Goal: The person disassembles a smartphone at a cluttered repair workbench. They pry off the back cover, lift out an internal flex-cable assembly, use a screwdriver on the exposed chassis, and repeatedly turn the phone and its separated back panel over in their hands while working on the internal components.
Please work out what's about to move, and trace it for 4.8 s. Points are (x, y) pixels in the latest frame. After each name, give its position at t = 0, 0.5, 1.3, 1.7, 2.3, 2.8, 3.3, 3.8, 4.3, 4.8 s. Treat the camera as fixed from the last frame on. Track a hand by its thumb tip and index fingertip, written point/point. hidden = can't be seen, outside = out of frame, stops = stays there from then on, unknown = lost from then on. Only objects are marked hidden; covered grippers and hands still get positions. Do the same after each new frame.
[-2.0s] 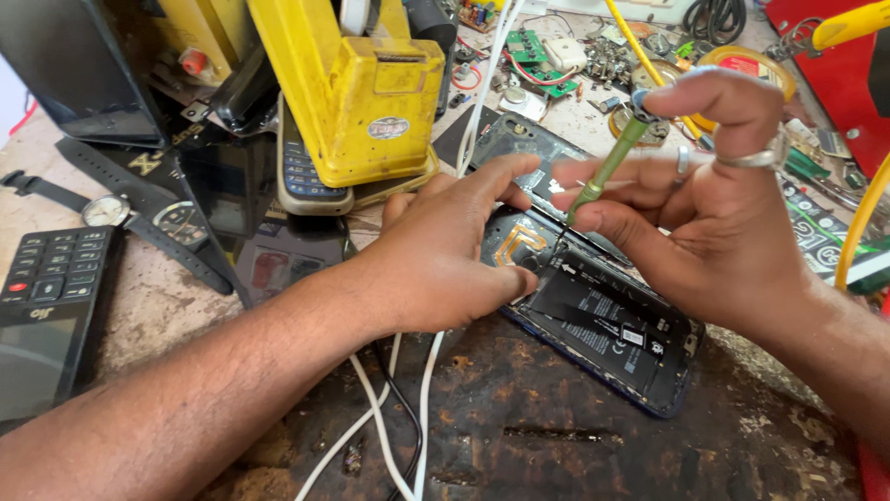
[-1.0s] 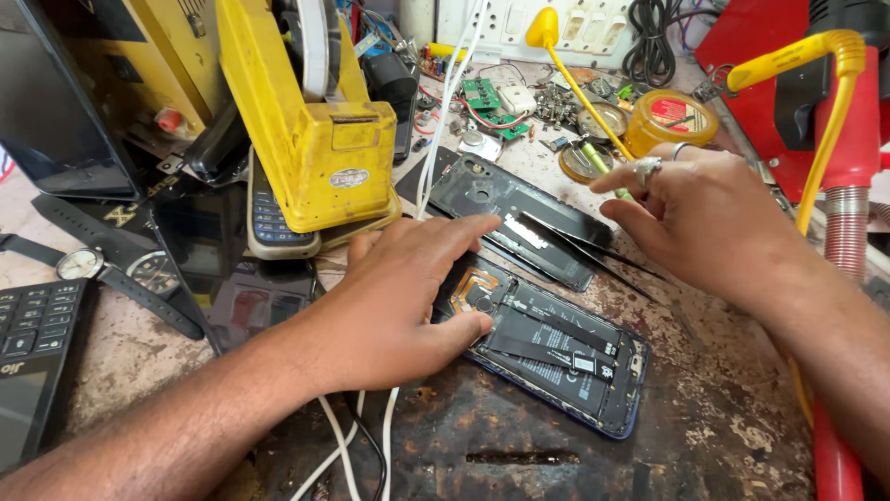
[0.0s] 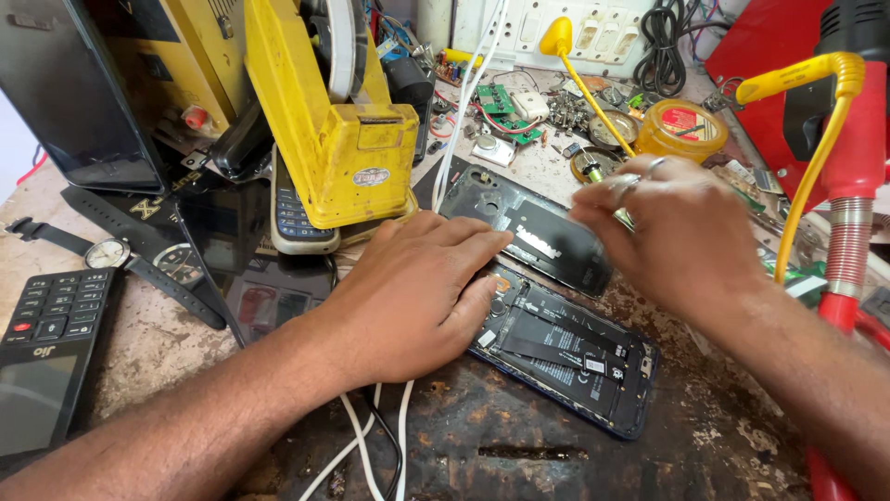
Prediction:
black phone back cover: (531, 231) (531, 231) (531, 231) (535, 228) (572, 114) (568, 127) (538, 131) (529, 152) (534, 130) (508, 143)
left hand: (491, 288)/(503, 233) (478, 288)/(486, 193) (471, 278)/(478, 187) (451, 263)/(453, 170) (467, 223)/(458, 180) (487, 242)/(480, 183) (506, 233)/(494, 231) (495, 211)/(500, 209) (479, 210)/(482, 130) (452, 167)/(457, 173)
right hand: (568, 222)/(579, 206) (533, 261)/(516, 229) (615, 233)/(591, 212) (551, 264)/(577, 199) (636, 169)/(649, 145) (633, 185)/(640, 194) (594, 250)/(587, 241) (575, 255)/(581, 278) (586, 246)/(570, 231) (544, 296)/(544, 230)

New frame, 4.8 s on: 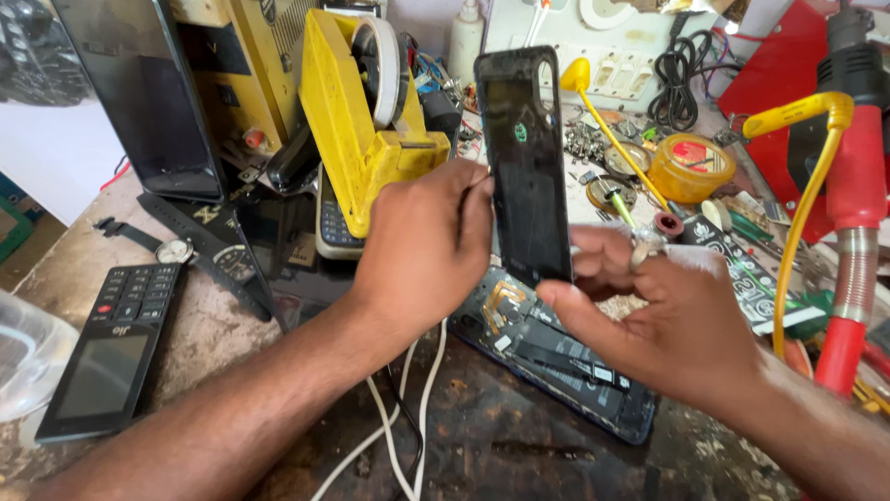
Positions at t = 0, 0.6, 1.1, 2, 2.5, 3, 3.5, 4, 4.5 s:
black phone back cover: (527, 167) (630, 184) (641, 171) (614, 186) (596, 200) (609, 191) (636, 179) (613, 189) (608, 189)
left hand: (480, 186)/(484, 191) (565, 203)/(546, 187) (517, 183)/(501, 197) (540, 177)/(553, 162) (538, 182)/(528, 175) (544, 159)/(527, 157) (543, 152)/(528, 169) (544, 143)/(561, 142) (553, 154)/(558, 145)
right hand: (555, 300)/(557, 243) (596, 243)/(630, 282) (640, 206)/(617, 192) (603, 242)/(584, 234) (574, 272)/(595, 276) (598, 238)/(603, 255) (640, 214)/(618, 203) (609, 239)/(607, 254) (610, 240)/(589, 233)

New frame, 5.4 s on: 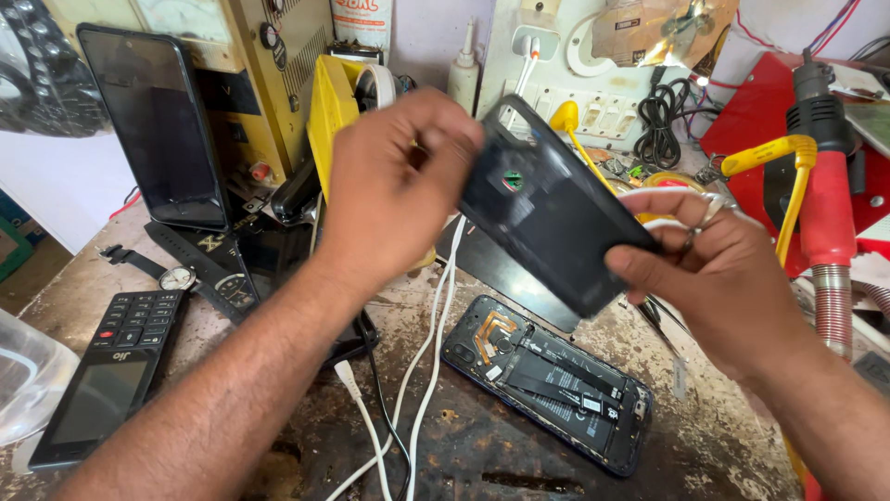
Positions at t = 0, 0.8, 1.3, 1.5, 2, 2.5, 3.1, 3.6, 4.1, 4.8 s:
black phone back cover: (553, 206) (534, 147) (541, 145) (539, 143) (561, 162) (563, 159) (654, 171) (628, 185) (626, 183) (656, 183)
left hand: (457, 135)/(475, 142) (546, 217)/(558, 221) (557, 242)/(562, 242) (549, 239)/(541, 250) (542, 251)/(518, 244) (548, 248)/(548, 173) (559, 239)/(564, 199) (545, 221)/(549, 208) (547, 229)/(539, 214) (520, 211)/(512, 221)
right hand: (620, 256)/(616, 218) (661, 244)/(633, 190) (651, 244)/(632, 231) (637, 244)/(636, 236) (617, 272)/(625, 262) (622, 256)/(620, 266) (611, 282)/(615, 278) (580, 300)/(581, 268) (579, 297)/(585, 282) (632, 253)/(610, 250)

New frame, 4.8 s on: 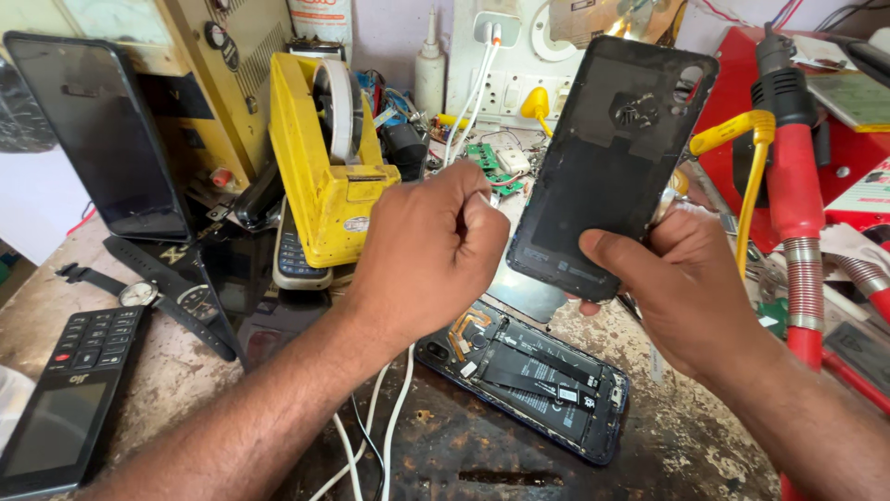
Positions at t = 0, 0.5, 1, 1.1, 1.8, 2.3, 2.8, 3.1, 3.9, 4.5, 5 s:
black phone back cover: (612, 167) (599, 173) (602, 176) (607, 170) (624, 155) (622, 154) (634, 153) (594, 175) (602, 178) (587, 192) (597, 181)
left hand: (475, 204)/(468, 215) (498, 221)/(499, 209) (467, 187)/(463, 190) (464, 185)/(447, 209) (495, 227)/(492, 221) (481, 234)/(474, 225) (468, 203)/(449, 222) (495, 210)/(504, 194) (489, 213)/(489, 205) (489, 227)/(476, 217) (486, 206)/(480, 219)
right hand: (592, 240)/(572, 238) (562, 256)/(553, 244) (555, 267)/(549, 254) (567, 254)/(554, 243) (579, 242)/(565, 231) (564, 250)/(554, 238) (584, 235)/(571, 223) (563, 262)/(554, 250) (549, 281)/(548, 269) (542, 297)/(547, 293) (565, 270)/(556, 254)

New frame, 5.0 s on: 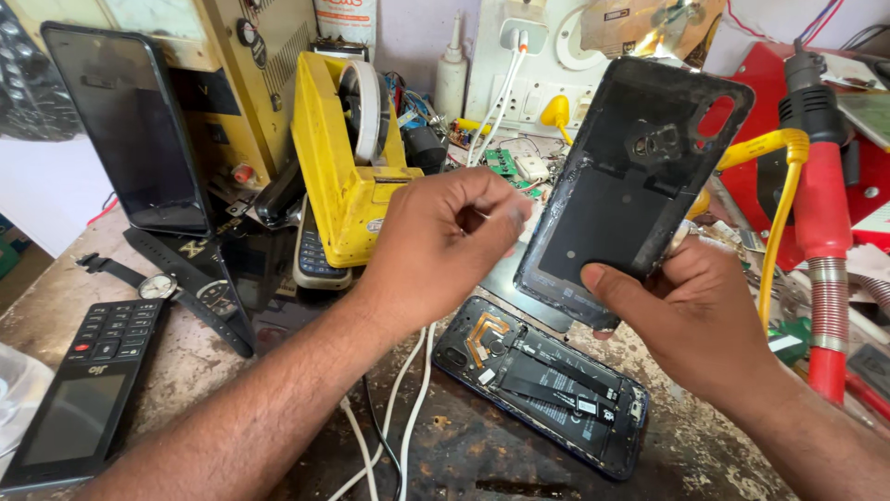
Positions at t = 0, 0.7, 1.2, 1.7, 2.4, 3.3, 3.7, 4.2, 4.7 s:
black phone back cover: (630, 192) (604, 210) (575, 227) (594, 213) (564, 234) (576, 234) (596, 245) (604, 227) (586, 244)
left hand: (520, 214)/(513, 226) (481, 185)/(477, 186) (526, 190)/(529, 189) (524, 208)/(545, 159) (499, 208)/(507, 204) (527, 205)/(525, 195) (498, 182)/(497, 161) (514, 191)/(527, 177) (528, 197)/(528, 200)
right hand: (594, 280)/(584, 264) (576, 301)/(573, 293) (564, 315)/(556, 307) (571, 302)/(560, 286) (564, 309)/(589, 315) (557, 296)/(592, 307) (583, 277)/(582, 272) (600, 256)/(590, 245) (575, 285)/(582, 279)

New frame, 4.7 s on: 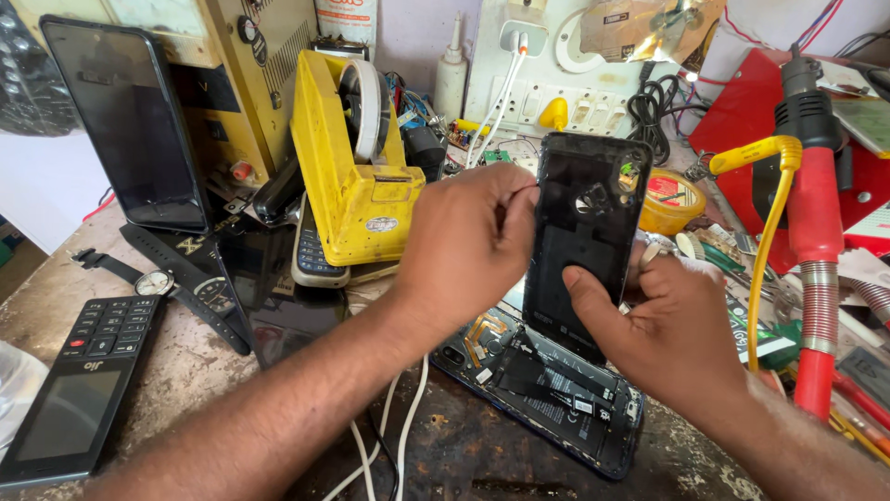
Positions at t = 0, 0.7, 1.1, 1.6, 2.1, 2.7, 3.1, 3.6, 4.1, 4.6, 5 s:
black phone back cover: (584, 244) (584, 240) (582, 237) (577, 236) (590, 235) (593, 238) (597, 239) (579, 243) (613, 242) (601, 232) (585, 238)
left hand: (527, 196)/(527, 200) (529, 192)/(524, 194) (534, 181)/(534, 183) (527, 184)/(526, 188) (533, 169)/(533, 180) (534, 174)/(534, 170) (524, 180)/(532, 173) (526, 196)/(527, 192) (504, 166)/(493, 159) (504, 187)/(505, 192) (513, 189)/(518, 189)
right hand: (572, 285)/(579, 279) (567, 284)/(570, 273) (565, 288)/(580, 287) (562, 296)/(606, 319) (572, 289)/(579, 284) (573, 293)/(576, 280) (579, 288)/(579, 278) (565, 300)/(574, 285) (600, 284)/(605, 266) (592, 273)/(589, 261) (573, 295)/(574, 277)

